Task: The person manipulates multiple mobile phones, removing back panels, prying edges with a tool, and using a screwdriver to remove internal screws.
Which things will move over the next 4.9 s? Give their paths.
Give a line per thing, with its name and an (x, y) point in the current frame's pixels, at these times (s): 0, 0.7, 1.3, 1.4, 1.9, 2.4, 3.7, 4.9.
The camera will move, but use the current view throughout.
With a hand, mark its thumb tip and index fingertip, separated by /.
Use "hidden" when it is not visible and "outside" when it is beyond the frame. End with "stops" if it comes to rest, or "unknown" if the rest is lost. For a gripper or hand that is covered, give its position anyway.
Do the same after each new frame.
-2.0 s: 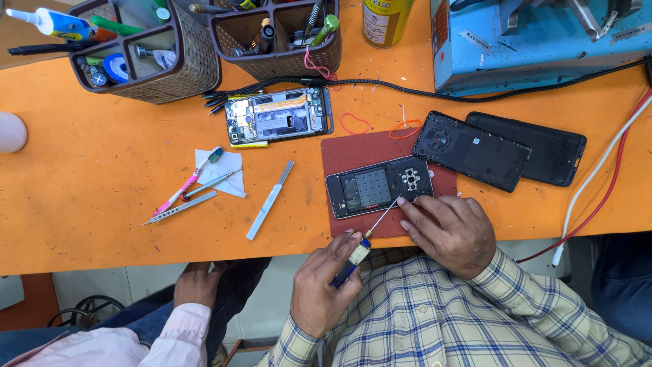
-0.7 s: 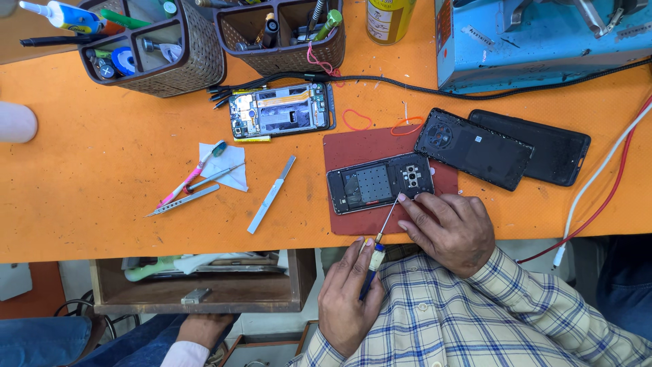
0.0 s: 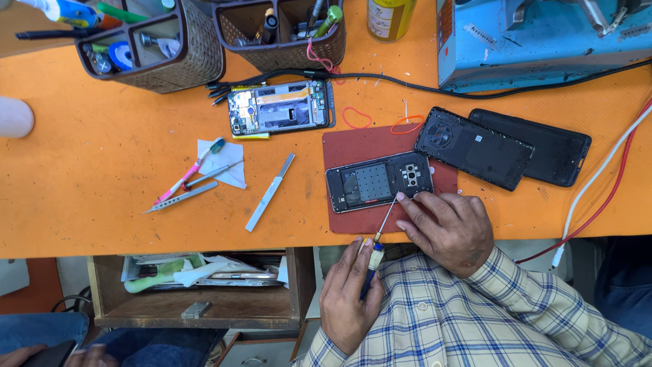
blue rotary tool with thin metal shaft: (375, 259) (376, 258) (376, 253) (377, 252) (376, 249) (376, 246) (375, 244) (370, 253)
left hand: (375, 277)/(367, 242) (376, 276)/(369, 239) (376, 272)/(369, 236) (376, 272)/(368, 235) (376, 268)/(368, 231) (375, 266)/(366, 227) (375, 263)/(365, 223) (369, 271)/(361, 232)

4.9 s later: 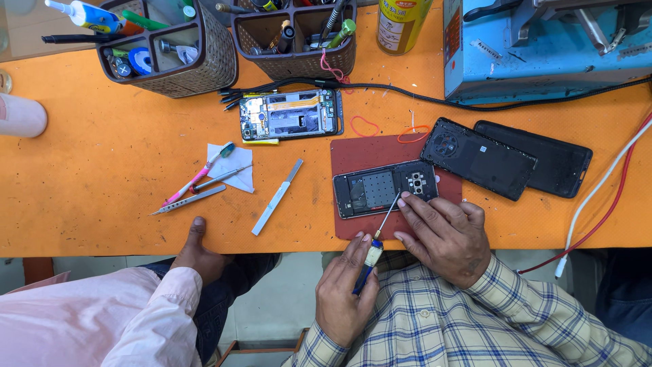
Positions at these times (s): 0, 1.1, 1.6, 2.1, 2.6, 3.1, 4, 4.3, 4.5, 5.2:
blue rotary tool with thin metal shaft: (373, 255) (376, 249) (380, 241) (381, 237) (380, 245) (379, 250) (377, 253) (381, 287) (384, 296) (391, 327)
left hand: (372, 273)/(365, 234) (376, 269)/(368, 230) (380, 260)/(370, 224) (382, 256)/(370, 219) (381, 264)/(370, 224) (381, 269)/(370, 231) (378, 272)/(369, 233) (388, 312)/(379, 262) (390, 329)/(388, 277) (382, 358)/(398, 307)
right hand: (399, 233)/(404, 201) (400, 234)/(405, 200) (401, 234)/(405, 200) (402, 233)/(407, 202) (400, 234)/(405, 201) (399, 233)/(404, 200) (400, 232)/(406, 199) (427, 247)/(414, 230) (436, 267)/(431, 250) (478, 293)/(485, 285)

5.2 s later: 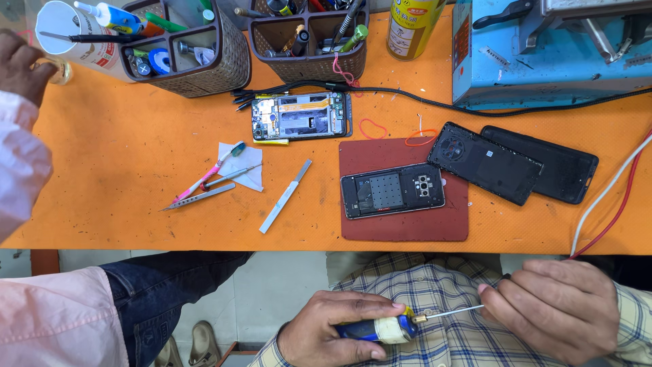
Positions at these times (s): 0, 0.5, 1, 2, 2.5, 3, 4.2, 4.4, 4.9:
blue rotary tool with thin metal shaft: (391, 329) (325, 272) (343, 241) (399, 200) (378, 250) (383, 266) stops
black phone back panel with round camera cover: (485, 163) (485, 163) (485, 162) (505, 201) (473, 152) (475, 149) (486, 153) stops
left hand: (381, 359)/(399, 309) (341, 301)/(333, 252) (362, 254)/(341, 215) (435, 228)/(432, 214) (382, 269)/(368, 227) (383, 285)/(374, 241) (384, 285)/(377, 241) (385, 286)/(376, 241) (384, 291)/(379, 243)
right hand: (479, 298)/(487, 290) (549, 208)/(574, 177) (485, 191)/(519, 138) (473, 215)/(446, 178) (463, 163)/(439, 148) (460, 160)/(437, 144) (465, 166)/(443, 149) stops

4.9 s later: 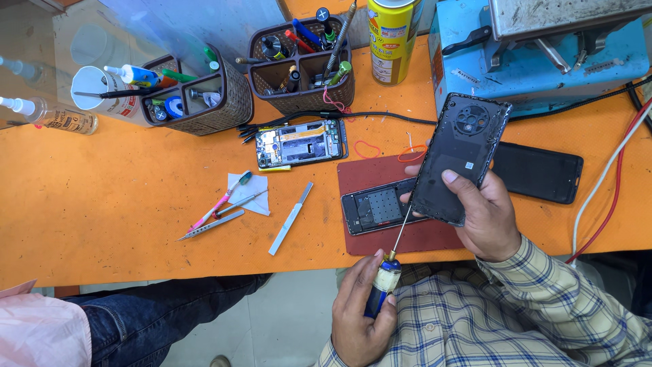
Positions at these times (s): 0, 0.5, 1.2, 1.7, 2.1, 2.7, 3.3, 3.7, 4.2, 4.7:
blue rotary tool with thin metal shaft: (387, 278) (393, 268) (363, 260) (389, 275) (388, 272) (389, 271) (393, 268) (384, 262) (386, 270) (389, 269)
black phone back panel with round camera cover: (459, 159) (461, 161) (451, 172) (463, 165) (460, 166) (458, 168) (458, 169) (435, 187) (458, 171) (454, 172)
left hand: (387, 300)/(377, 254) (392, 288)/(383, 242) (374, 275)/(351, 232) (388, 297)/(383, 250) (387, 295)/(381, 249) (388, 293)/(381, 247) (392, 288)/(385, 244) (385, 280)/(375, 235) (385, 293)/(380, 247) (387, 292)/(381, 244)
right hand: (451, 172)/(430, 160) (452, 174)/(432, 162) (443, 187)/(423, 174) (453, 180)/(433, 168) (451, 181)/(431, 170) (448, 184)/(428, 173) (453, 183)/(430, 166) (431, 201)/(410, 193) (448, 184)/(429, 171) (446, 187)/(428, 174)

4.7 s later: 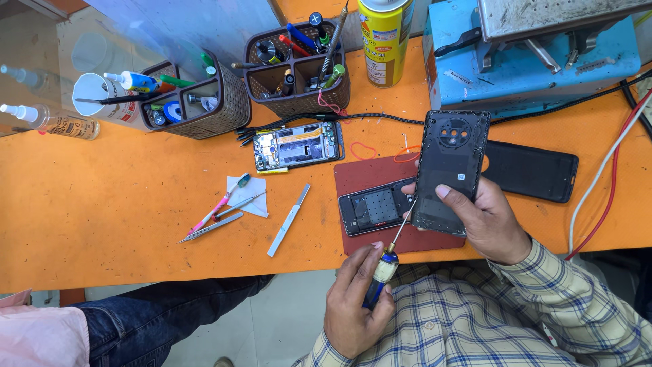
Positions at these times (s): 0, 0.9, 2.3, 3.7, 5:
black phone back panel with round camera cover: (450, 172) (444, 178) (443, 184) (438, 201) (437, 221)
right hand: (442, 187)/(424, 174) (439, 192)/(420, 179) (442, 198)/(419, 187) (439, 206)/(414, 196) (428, 208)/(414, 200)

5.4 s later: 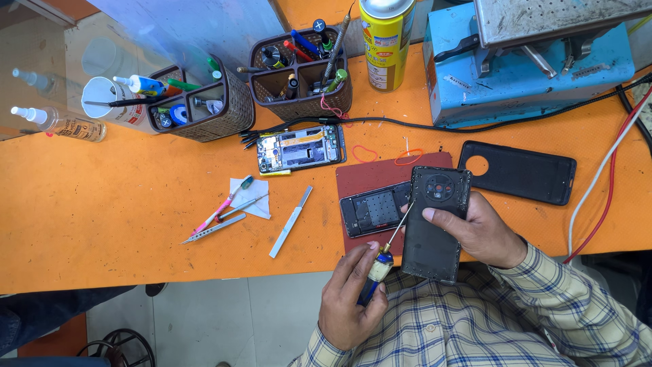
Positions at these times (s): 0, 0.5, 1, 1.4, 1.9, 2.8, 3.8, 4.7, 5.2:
right hand: (428, 214)/(411, 204) (429, 213)/(418, 207) (429, 215)/(413, 207) (431, 213)/(417, 205) (430, 212)/(417, 209) (432, 223)/(425, 214) (434, 222)/(423, 218) (430, 219)/(418, 215) (426, 218)/(418, 205)

